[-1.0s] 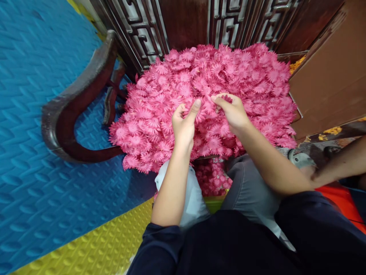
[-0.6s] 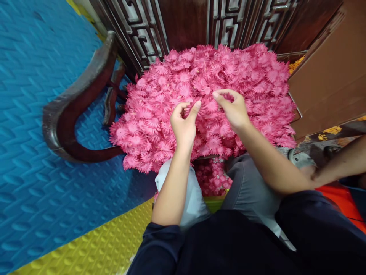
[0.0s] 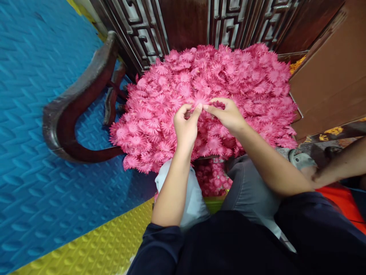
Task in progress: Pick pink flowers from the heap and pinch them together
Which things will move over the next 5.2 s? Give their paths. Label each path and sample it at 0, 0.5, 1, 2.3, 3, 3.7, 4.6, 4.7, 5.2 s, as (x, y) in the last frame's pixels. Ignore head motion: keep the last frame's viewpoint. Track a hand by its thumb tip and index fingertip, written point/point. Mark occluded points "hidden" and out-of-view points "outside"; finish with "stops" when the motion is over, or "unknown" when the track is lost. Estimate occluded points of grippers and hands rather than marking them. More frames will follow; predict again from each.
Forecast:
pink fabric flower stack: (200, 105) (203, 105) (214, 94) (207, 106) (206, 113) (212, 99) (209, 99) (209, 99) (203, 104)
left hand: (203, 103)/(198, 112) (206, 102)/(192, 117) (195, 96)/(190, 112) (200, 98)/(187, 113) (216, 114)/(202, 115) (189, 101)/(179, 97) (187, 100)/(190, 105) (182, 99)/(184, 103) (205, 105)/(201, 109)
right hand: (199, 106)/(206, 109) (204, 100)/(208, 104) (216, 89)/(218, 101) (208, 94)/(213, 105) (205, 100)/(206, 105) (215, 92)/(218, 99) (210, 94)/(217, 103) (210, 93)/(218, 103) (206, 98)/(212, 103)

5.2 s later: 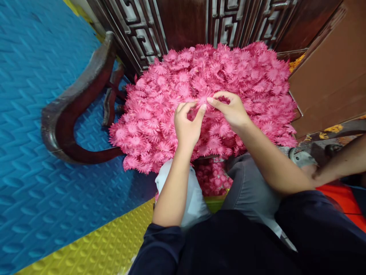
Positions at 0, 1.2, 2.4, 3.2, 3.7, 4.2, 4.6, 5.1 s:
pink fabric flower stack: (202, 103) (202, 105) (198, 106) (211, 103) (212, 110) (212, 111) (215, 107) (214, 108)
left hand: (205, 104)/(201, 109) (207, 105)/(196, 118) (203, 104)/(189, 107) (196, 105)/(192, 96) (213, 113)/(211, 110) (212, 107)/(207, 112) (216, 109)/(213, 107) (212, 109)/(210, 111)
right hand: (205, 98)/(211, 102) (204, 100)/(208, 106) (199, 107)/(201, 107) (219, 83)/(205, 95) unknown

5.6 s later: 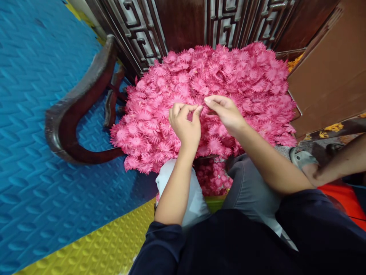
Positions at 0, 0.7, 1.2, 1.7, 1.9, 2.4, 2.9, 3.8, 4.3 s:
pink fabric flower stack: (204, 107) (201, 105) (203, 105) (199, 104) (200, 104) (199, 102) (204, 99) (199, 106) (200, 106)
left hand: (200, 106)/(197, 112) (197, 104)/(197, 109) (201, 104)/(197, 110) (203, 104)/(197, 112) (202, 104)/(193, 117) (203, 103)/(191, 117) (194, 100)/(183, 101) (202, 107)/(194, 116) (203, 107)/(194, 118)
right hand: (204, 100)/(202, 105) (203, 104)/(202, 100) (207, 100)/(205, 98) (204, 100)/(205, 99) (204, 99)/(205, 100) (203, 104)/(204, 106) (207, 98)/(211, 102) (202, 104)/(204, 102) (202, 103)/(205, 104)

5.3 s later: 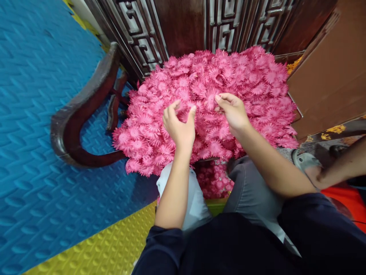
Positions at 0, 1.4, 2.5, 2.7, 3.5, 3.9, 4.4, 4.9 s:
pink fabric flower stack: (211, 102) (201, 109) (199, 108) (199, 108) (212, 99) (213, 105) (195, 113) (202, 109)
left hand: (195, 105)/(184, 105) (188, 103)/(183, 106) (201, 109)/(193, 119) (203, 109)/(195, 119) (193, 106)/(188, 116) (199, 105)/(184, 121) (198, 102)/(188, 121) (179, 104)/(172, 113)
right hand: (212, 95)/(216, 100) (205, 102)/(208, 105) (201, 108)/(204, 108) (202, 107)/(204, 107) (213, 96)/(218, 103) (214, 97)/(220, 105) (195, 118)/(195, 115) (201, 106)/(206, 106)

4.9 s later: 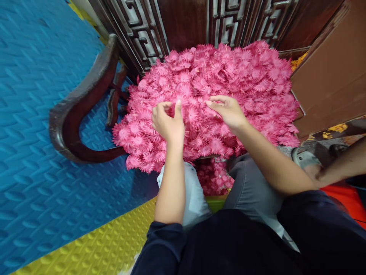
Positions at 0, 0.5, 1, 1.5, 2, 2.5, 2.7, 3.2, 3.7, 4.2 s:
left hand: (180, 100)/(173, 109) (191, 101)/(191, 111) (216, 107)/(210, 109) (204, 103)/(198, 112) (207, 105)/(200, 111) (203, 106)/(196, 117) (204, 106)/(196, 117) (201, 104)/(187, 114) (206, 104)/(200, 105) (203, 104)/(195, 115)

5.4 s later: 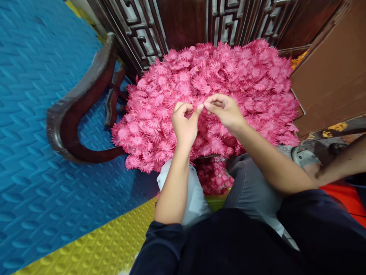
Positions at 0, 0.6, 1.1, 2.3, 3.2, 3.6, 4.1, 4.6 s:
left hand: (201, 104)/(193, 115) (204, 105)/(188, 119) (204, 101)/(199, 113) (195, 95)/(190, 116) (187, 94)/(184, 114) (198, 100)/(194, 113) (200, 99)/(199, 113) (204, 103)/(202, 106)
right hand: (202, 105)/(205, 105) (200, 110)/(203, 110) (204, 101)/(207, 103) (209, 96)/(211, 99) (215, 91)/(217, 96) (197, 106)/(201, 108) (198, 107)/(203, 108) (201, 106)/(207, 106)

